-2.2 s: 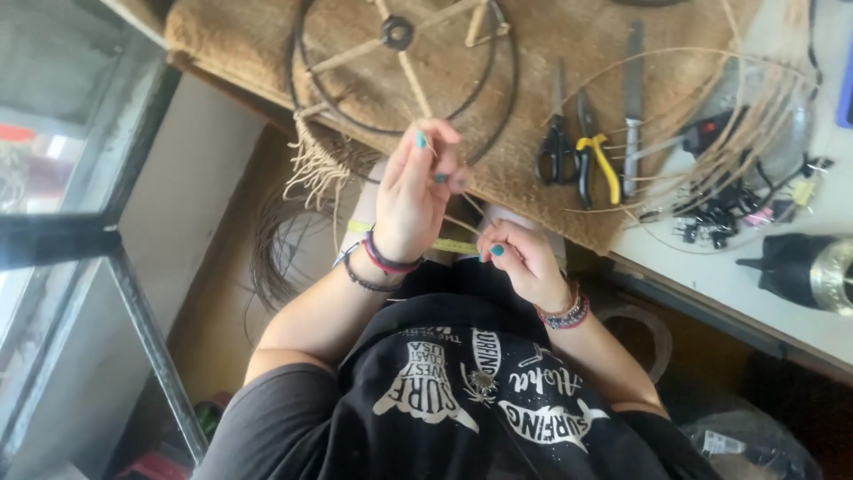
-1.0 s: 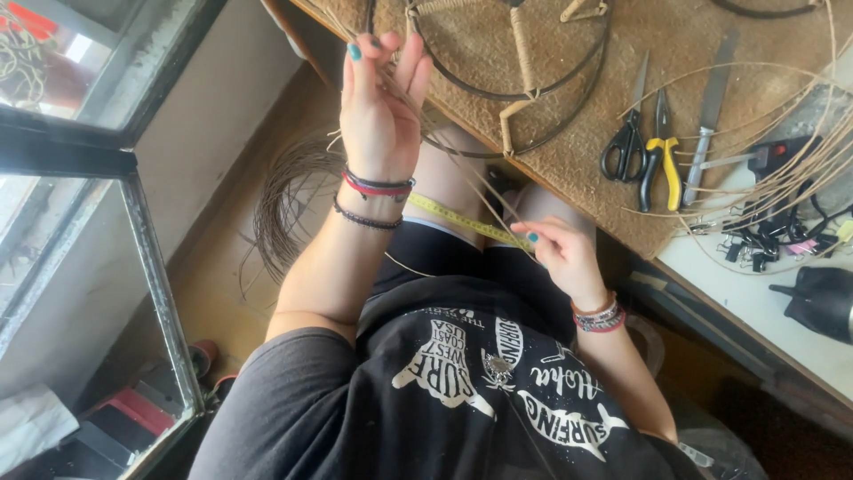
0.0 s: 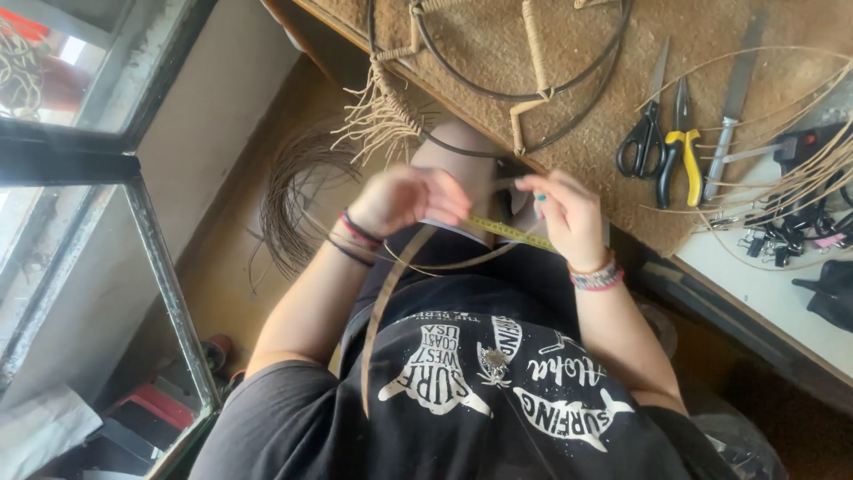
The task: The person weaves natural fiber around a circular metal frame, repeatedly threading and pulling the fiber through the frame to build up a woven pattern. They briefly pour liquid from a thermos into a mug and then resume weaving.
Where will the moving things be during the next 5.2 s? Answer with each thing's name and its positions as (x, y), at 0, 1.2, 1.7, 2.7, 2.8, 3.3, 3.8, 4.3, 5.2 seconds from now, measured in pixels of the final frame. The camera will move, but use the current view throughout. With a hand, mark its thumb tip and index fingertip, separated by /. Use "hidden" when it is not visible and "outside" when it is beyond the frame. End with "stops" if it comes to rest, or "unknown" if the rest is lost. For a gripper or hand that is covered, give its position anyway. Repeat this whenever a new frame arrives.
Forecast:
thin tan fiber strand: (446, 224) (519, 206) (468, 222) (466, 173) (465, 168) (449, 159) (451, 184) (369, 137) (384, 194)
left hand: (429, 177)/(456, 191) (514, 145)/(521, 133) (476, 279)/(451, 224) (449, 143)/(438, 148) (447, 124)/(438, 134) (420, 76)/(430, 106) (407, 189)/(433, 183) (358, 124)/(373, 149) (511, 217)/(498, 225)
right hand: (544, 189)/(525, 183) (511, 186)/(508, 179) (473, 211)/(473, 202) (486, 196)/(483, 203) (478, 199)/(487, 215) (467, 210)/(479, 224) (451, 233)/(440, 239) (511, 150)/(484, 154) (677, 174)/(685, 138)

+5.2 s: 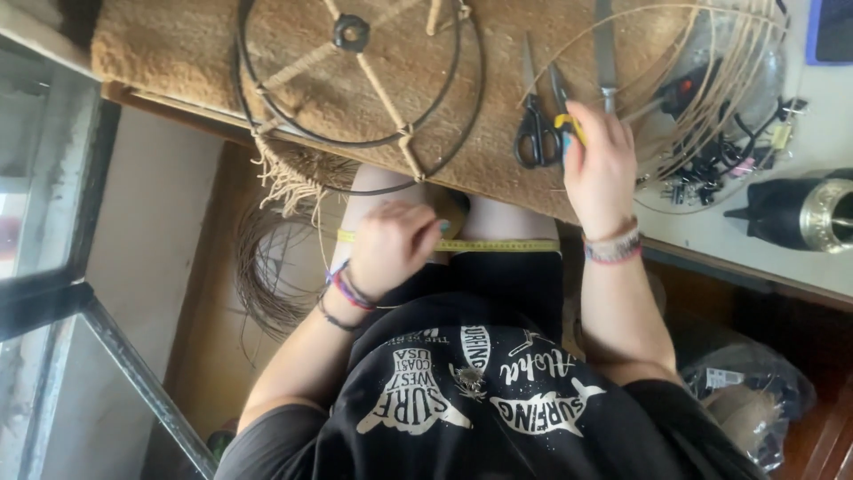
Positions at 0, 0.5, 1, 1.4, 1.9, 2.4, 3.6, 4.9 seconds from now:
thin tan fiber strand: hidden (633, 67) (607, 187) (488, 202) (423, 207) (406, 217) (429, 226) (446, 190)
left hand: (438, 223)/(430, 234) (443, 198)/(459, 200) (394, 167)/(424, 183) (443, 253)/(459, 216) (349, 200)/(396, 180) (377, 209)/(425, 217) (187, 209)/(243, 136) (434, 166)/(432, 162)
right hand: (578, 136)/(570, 103) (550, 76)/(529, 77) (592, 209)/(577, 244) (488, 208)/(464, 215) (441, 226)/(422, 227) (436, 229)/(424, 227) (497, 236)/(489, 248) (446, 199)/(444, 200)

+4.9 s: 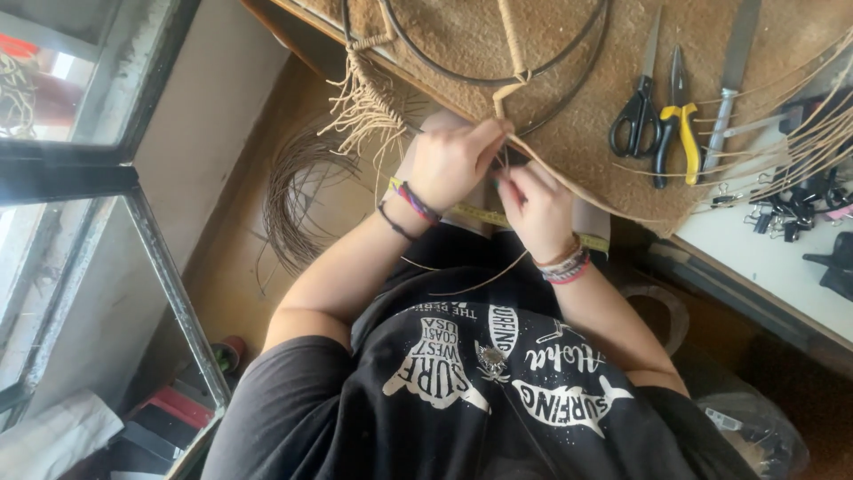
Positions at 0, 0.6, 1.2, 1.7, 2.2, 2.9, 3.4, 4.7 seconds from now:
circular metal lampshade frame: (482, 47) (482, 47) (482, 47) (482, 47) (482, 47) (492, 30) (492, 34) (493, 38)
thin tan fiber strand: (507, 167) (464, 200) (458, 151) (451, 150) (442, 176) (364, 130) (329, 140) (411, 147)
left hand: (503, 138)/(502, 133) (451, 246)/(448, 203) (426, 104)/(436, 103) (400, 64)/(408, 83) (411, 184)/(421, 208) (360, 114)/(373, 129) (380, 136)/(389, 120) (416, 150)/(416, 139)
right hand: (502, 176)/(499, 177) (474, 191)/(473, 186) (478, 174)/(482, 192) (471, 188)/(479, 203) (449, 219)/(445, 211) (508, 137)/(477, 138) (435, 177)/(423, 160) (419, 138)/(425, 122)

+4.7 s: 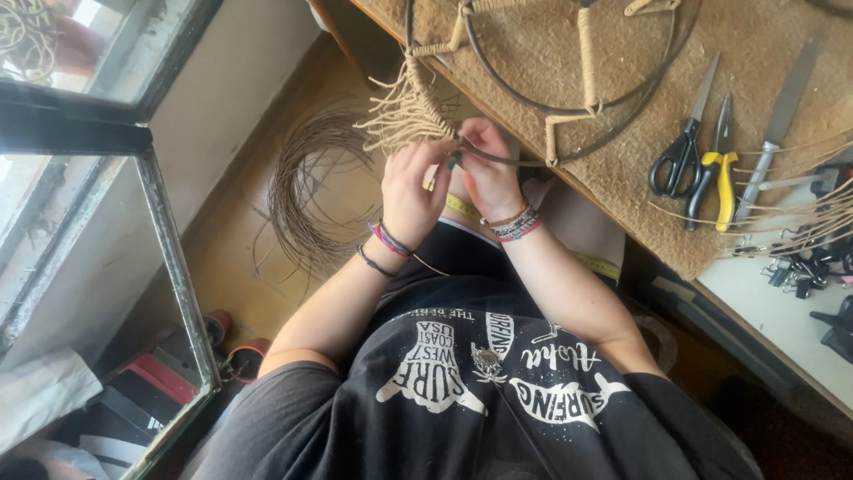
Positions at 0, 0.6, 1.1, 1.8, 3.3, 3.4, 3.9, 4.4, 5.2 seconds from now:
thin tan fiber strand: (426, 264) (426, 264) (426, 264) (405, 221) (431, 172) (419, 165) (413, 182) (386, 187) (412, 162)
thin tan fiber strand: (446, 153) (459, 174) (446, 181) (434, 192) (451, 210) (453, 209) (400, 197) (384, 194) (416, 157)
left hand: (453, 159)/(455, 148) (433, 162)/(427, 147) (417, 168)/(435, 144) (446, 124)/(441, 142) (443, 175)/(452, 213) (422, 171)/(430, 205) (416, 189)/(423, 183) (366, 187)/(402, 197) (434, 171)/(424, 176)
right hand: (453, 145)/(462, 130) (456, 154)/(460, 122) (444, 146)/(449, 135) (441, 156)/(440, 156) (475, 211)/(483, 214) (492, 181)/(495, 174) (476, 154)/(475, 140) (465, 154)/(473, 146) (461, 150)/(468, 141)

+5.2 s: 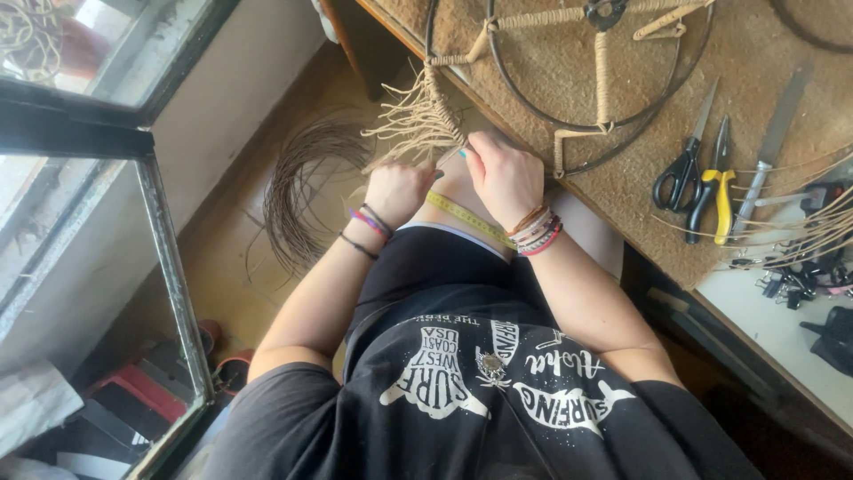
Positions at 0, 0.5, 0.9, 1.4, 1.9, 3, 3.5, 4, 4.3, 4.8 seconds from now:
thin tan fiber strand: hidden hidden hidden hidden hidden (797, 212) (681, 239) (536, 260) (538, 281) (549, 187)
left hand: (438, 174)/(427, 179) (440, 180)/(432, 184) (434, 184)/(424, 189) (439, 186)/(423, 182) (449, 150)/(407, 99) (621, 223)/(637, 223) (572, 190)/(578, 207) (520, 173)/(560, 162) (463, 149)/(497, 150) (546, 188)/(585, 177)
right hand: (465, 153)/(472, 145) (440, 138)/(472, 151) (428, 152)/(474, 141) (434, 142)/(473, 140) (439, 152)/(461, 145) (798, 194)/(788, 181) (700, 230)/(672, 242) (534, 275)/(545, 290) (588, 236)/(568, 246) (545, 205)/(533, 212)

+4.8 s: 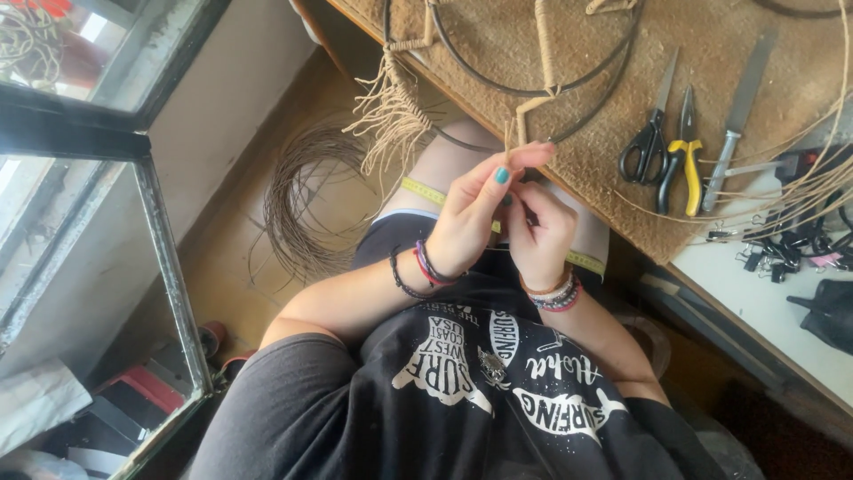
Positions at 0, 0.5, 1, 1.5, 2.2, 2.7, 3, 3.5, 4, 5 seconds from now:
thin tan fiber strand: (512, 167) (470, 152) (469, 153) (556, 233) (515, 224) (550, 191) (543, 190) (496, 205) (499, 161) (474, 173)
left hand: (504, 166)/(543, 154) (365, 45)/(378, 50) (371, 44)/(393, 56) (412, 158)/(473, 190) (460, 175)/(472, 184) (555, 164)/(561, 158) (543, 146)/(549, 138) (458, 223)/(459, 192) (488, 117)/(485, 120) (451, 174)/(453, 200)
right hand: (513, 187)/(501, 194) (574, 209)/(553, 211) (548, 238)/(544, 249) (603, 222)/(579, 225) (533, 197)/(535, 182) (535, 184)/(536, 187) (540, 178)/(537, 175) (505, 196)/(502, 192) (511, 188)/(514, 197) (476, 211)/(474, 213)

